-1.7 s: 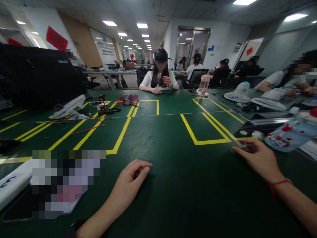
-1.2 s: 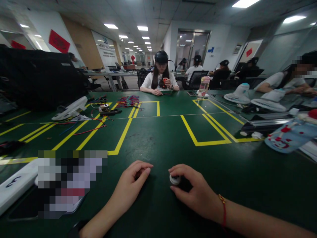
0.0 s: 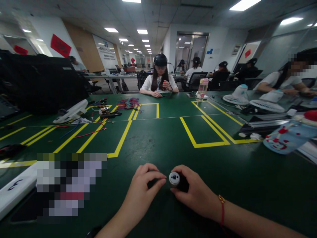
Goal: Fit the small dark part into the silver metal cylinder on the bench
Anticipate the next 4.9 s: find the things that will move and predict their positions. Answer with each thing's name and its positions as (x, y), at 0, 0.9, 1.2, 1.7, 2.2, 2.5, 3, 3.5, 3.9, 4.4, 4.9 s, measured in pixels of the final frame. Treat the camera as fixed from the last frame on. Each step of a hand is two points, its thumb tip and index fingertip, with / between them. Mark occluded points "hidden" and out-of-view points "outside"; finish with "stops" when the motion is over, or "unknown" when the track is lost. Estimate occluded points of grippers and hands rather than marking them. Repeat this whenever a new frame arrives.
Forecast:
silver metal cylinder: (174, 178) (249, 147) (247, 147) (242, 147) (242, 147) (242, 147) (242, 147) (242, 147) (242, 147) (242, 147) (231, 143)
left hand: (164, 179)/(166, 179) (142, 163)/(144, 160) (143, 163)/(145, 161) (143, 164)/(146, 162) stops
right hand: (177, 191)/(173, 177) (241, 148)/(247, 143) (221, 154)/(228, 140) (168, 186)/(167, 184) (245, 142)/(248, 141) (249, 143)/(251, 143) (248, 142)/(249, 141) (248, 143)/(251, 142) (249, 142)/(250, 141) (249, 144)/(249, 140) (229, 146)/(235, 138)

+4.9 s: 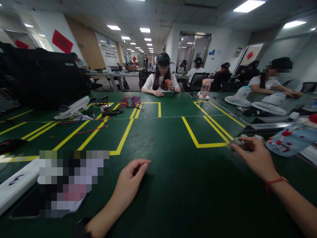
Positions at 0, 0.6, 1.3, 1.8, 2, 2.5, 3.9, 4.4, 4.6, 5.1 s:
silver metal cylinder: (235, 144) (176, 176) (177, 181) (176, 174) (176, 173) (174, 174) (248, 149) (245, 151) stops
small dark ring-shaped part: hidden hidden hidden hidden hidden (169, 165) (171, 181) stops
left hand: (147, 164)/(150, 162) (149, 166)/(153, 164) (174, 193)/(175, 175) (173, 194)/(174, 176) (171, 188)/(172, 175) (167, 168)/(170, 168) (141, 158)/(143, 157) (141, 160)/(143, 160) (142, 161)/(145, 162) (142, 161)/(145, 162)
right hand: (232, 147)/(238, 140) (179, 190)/(175, 171) (178, 167)/(174, 175) (178, 179)/(177, 164) (178, 182)/(175, 172) (176, 185)/(173, 168) (238, 151)/(243, 144) (187, 187)/(182, 171) (178, 183)/(175, 180) (252, 148)/(251, 147)

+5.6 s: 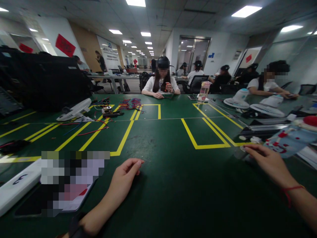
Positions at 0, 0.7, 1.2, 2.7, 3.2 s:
silver metal cylinder: (240, 152) (195, 167) (176, 175) (201, 155) (245, 150)
left hand: (141, 162)/(144, 162) (142, 163)/(143, 164) (155, 170)/(160, 167) (150, 167)/(155, 165) (137, 164)/(141, 164)
right hand: (247, 149)/(246, 146) (200, 175)/(199, 163) (178, 188)/(177, 167) (202, 161)/(201, 147) (234, 152)/(244, 140)

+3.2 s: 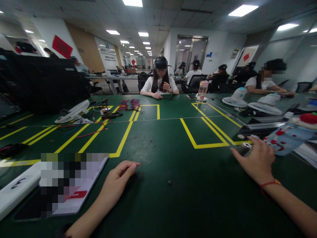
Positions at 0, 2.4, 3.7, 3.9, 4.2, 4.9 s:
silver metal cylinder: (244, 149) (244, 149) (204, 156) (178, 177) stops
small dark ring-shaped part: (169, 182) hidden hidden hidden hidden (174, 166)
left hand: (137, 165)/(140, 165) (138, 169)/(142, 171) (138, 169)/(142, 171) (138, 170)/(142, 171) (155, 169)/(159, 167) (171, 169)/(174, 169)
right hand: (232, 150)/(242, 139) (249, 143)/(250, 142) (208, 161)/(205, 148) (183, 184)/(175, 169) (179, 188)/(177, 162) (178, 188)/(175, 163)

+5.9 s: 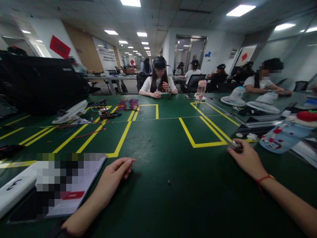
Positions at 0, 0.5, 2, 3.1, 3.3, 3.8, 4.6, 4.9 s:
silver metal cylinder: (235, 145) (234, 146) (234, 146) (173, 175) (174, 176) (177, 175) (237, 151) (237, 151)
left hand: (131, 161)/(135, 160) (133, 163)/(135, 162) (131, 163)/(134, 163) (157, 173)/(161, 168) (172, 173)/(176, 172) (168, 182)/(171, 183) (141, 166)/(144, 170) (142, 168)/(145, 172)
right hand: (229, 147)/(233, 140) (169, 187)/(165, 180) (239, 141)/(239, 142) (175, 189)/(173, 165) (175, 187)/(172, 167) (179, 185)/(174, 167) (226, 154)/(237, 139) (171, 191)/(167, 183)

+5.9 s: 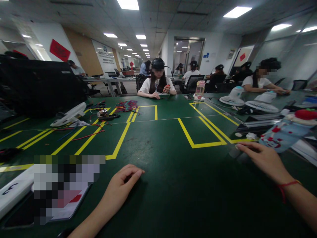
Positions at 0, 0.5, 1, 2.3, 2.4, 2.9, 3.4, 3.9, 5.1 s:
silver metal cylinder: (235, 151) (236, 150) (236, 150) (204, 159) (184, 175) (171, 181) (173, 179) (174, 180) (244, 150)
small dark ring-shaped part: hidden hidden hidden hidden hidden hidden (166, 171) (166, 187) (166, 187)
left hand: (141, 171)/(145, 174) (141, 172)/(145, 175) (141, 172)/(145, 175) (141, 171)/(145, 175) (140, 171)/(144, 175) (163, 178)/(166, 174) (164, 173)/(166, 174) (162, 180)/(165, 176) (143, 168)/(146, 169)
right hand: (241, 148)/(239, 144) (243, 146)/(237, 143) (241, 145)/(238, 143) (210, 167)/(207, 150) (191, 183)/(184, 165) (176, 194)/(173, 165) (177, 192)/(171, 170) (179, 194)/(172, 170) (204, 174)/(198, 163)

